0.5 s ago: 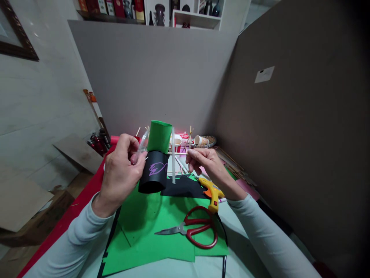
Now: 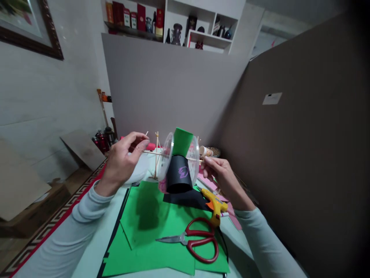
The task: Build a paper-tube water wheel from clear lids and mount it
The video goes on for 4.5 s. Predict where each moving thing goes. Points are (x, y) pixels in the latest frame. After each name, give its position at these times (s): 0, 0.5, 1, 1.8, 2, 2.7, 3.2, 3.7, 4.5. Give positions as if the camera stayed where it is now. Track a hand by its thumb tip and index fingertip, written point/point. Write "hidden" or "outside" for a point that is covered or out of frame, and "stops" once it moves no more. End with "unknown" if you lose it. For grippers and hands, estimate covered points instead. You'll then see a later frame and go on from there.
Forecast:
water wheel of clear lids and green and black paper tubes on a skewer axle: (181, 158) (189, 123) (181, 125) (178, 136) (178, 137) (177, 139) (177, 141) (174, 137) (176, 140)
left hand: (148, 140)/(149, 142) (161, 124)/(164, 124) (163, 122)/(163, 122) (164, 129)/(162, 130) (163, 129)/(162, 130) (157, 133)/(160, 132) (157, 137)/(157, 135) stops
right hand: (203, 156)/(201, 170) (206, 122)/(210, 134) (195, 124)/(194, 125) (193, 133)/(194, 136) (194, 134)/(195, 137) (199, 142)/(194, 141) (205, 141)/(197, 135) (178, 157)/(173, 147) (182, 118)/(178, 120)

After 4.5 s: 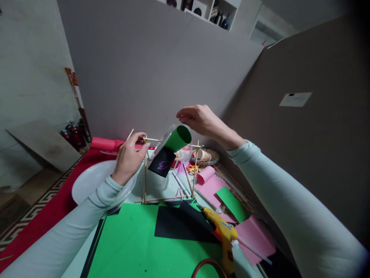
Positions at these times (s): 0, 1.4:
left hand: (148, 143)/(147, 136) (156, 140)/(155, 144)
right hand: (183, 118)/(176, 120) (157, 134)/(154, 127)

